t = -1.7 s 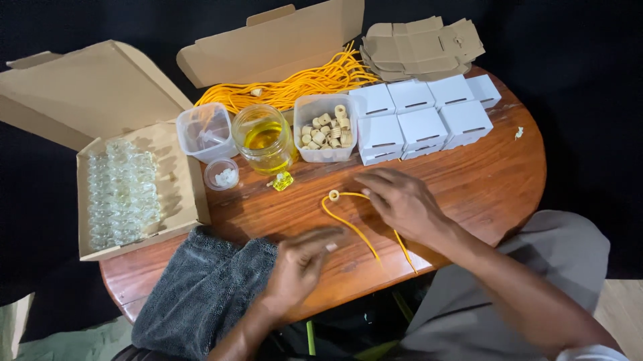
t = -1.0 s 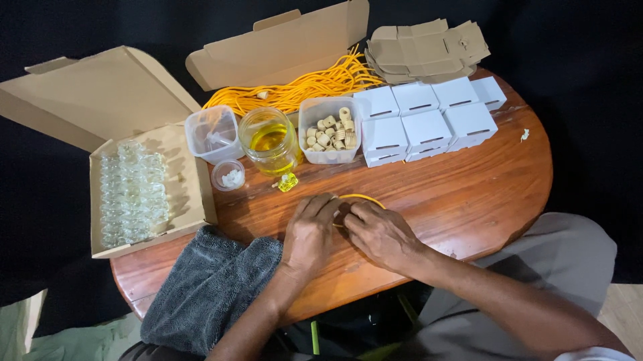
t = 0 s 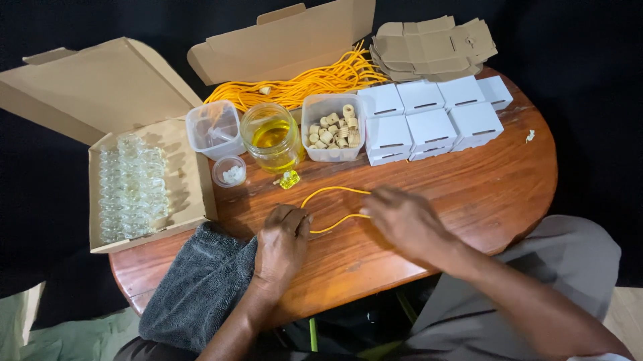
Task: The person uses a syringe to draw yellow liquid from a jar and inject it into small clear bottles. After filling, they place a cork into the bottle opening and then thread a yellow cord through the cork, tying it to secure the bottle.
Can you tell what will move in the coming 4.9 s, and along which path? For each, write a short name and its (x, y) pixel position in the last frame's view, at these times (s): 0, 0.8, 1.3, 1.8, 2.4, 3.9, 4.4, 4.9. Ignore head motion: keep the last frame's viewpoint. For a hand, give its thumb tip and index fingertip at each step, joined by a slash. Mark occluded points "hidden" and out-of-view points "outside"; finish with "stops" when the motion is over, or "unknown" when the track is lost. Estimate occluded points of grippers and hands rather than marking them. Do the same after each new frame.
yellow cord: (332, 189) (333, 194) (335, 196) (338, 203) (338, 212) (309, 218) (349, 235) (347, 227)
left hand: (311, 217)/(307, 214) (327, 226)/(319, 225) (322, 226)/(312, 221) (322, 228)/(314, 222) (293, 221)/(292, 218) (341, 239)/(345, 237) (342, 245)/(344, 244) (331, 242)/(326, 234)
right hand: (363, 216)/(363, 216) (387, 207)/(389, 207) (381, 208)/(386, 212) (385, 222)/(393, 219) (390, 210)/(394, 208) (355, 235)/(349, 231) (368, 218)/(360, 223) (385, 195)/(380, 200)

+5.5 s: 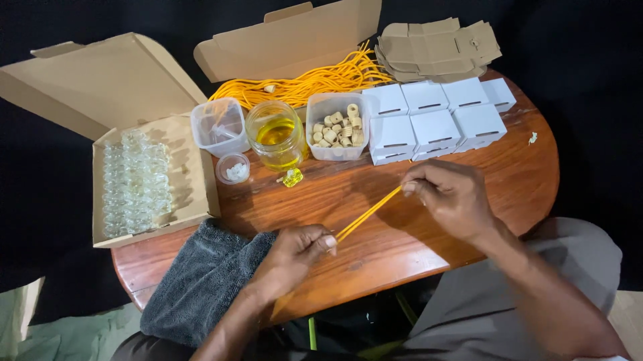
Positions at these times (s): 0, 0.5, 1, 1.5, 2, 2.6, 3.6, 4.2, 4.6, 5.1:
yellow cord: (368, 214) (344, 222) (353, 244) (347, 240) (351, 254) (353, 260) (344, 252) (310, 210) (340, 226) (372, 207)
wooden cork cap: hidden hidden (288, 264) (288, 264) (288, 263) hidden hidden hidden hidden (386, 192)
left hand: (333, 237)/(331, 253) (307, 241)/(308, 256) (362, 253)/(351, 252) (353, 245)/(356, 244) (357, 249)/(356, 256) (345, 240)/(353, 234) (317, 228)/(325, 228) (241, 192)/(245, 198) (302, 217)/(307, 217) (333, 238)/(337, 238)
right hand: (405, 181)/(402, 188) (393, 192)/(392, 198) (358, 241)/(365, 247) (360, 226)/(352, 230) (347, 239)/(349, 249) (353, 235)/(357, 245) (349, 246)/(363, 255) (367, 221)/(373, 235) (361, 231)/(350, 204) (347, 242)/(348, 245)

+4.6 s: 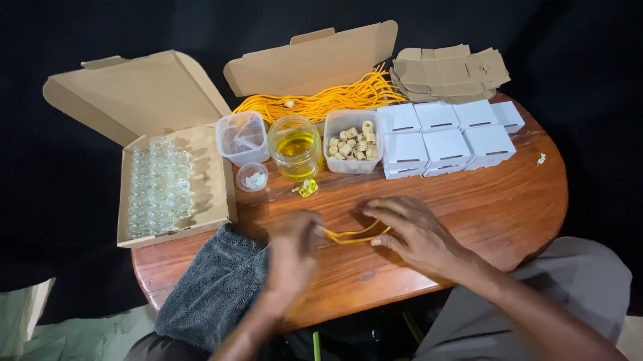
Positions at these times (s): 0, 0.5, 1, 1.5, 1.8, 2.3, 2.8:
yellow cord: (353, 237) (385, 220) (394, 224) (367, 246) (360, 240) (352, 215) (350, 209)
wooden cork cap: hidden (399, 206) (399, 206) (398, 208) (396, 208) (403, 192) (405, 194)
left hand: (316, 226)/(321, 227) (345, 248)/(349, 248) (348, 248)/(350, 248) (335, 240)/(338, 238) (323, 235)/(326, 231) (295, 224)/(298, 227) (284, 223)/(288, 223)
right hand: (373, 243)/(363, 216) (359, 253)/(360, 256) (359, 255)/(361, 256) (402, 210)/(384, 201) (401, 210)/(381, 198) (405, 196)/(398, 177) (411, 196)/(405, 188)

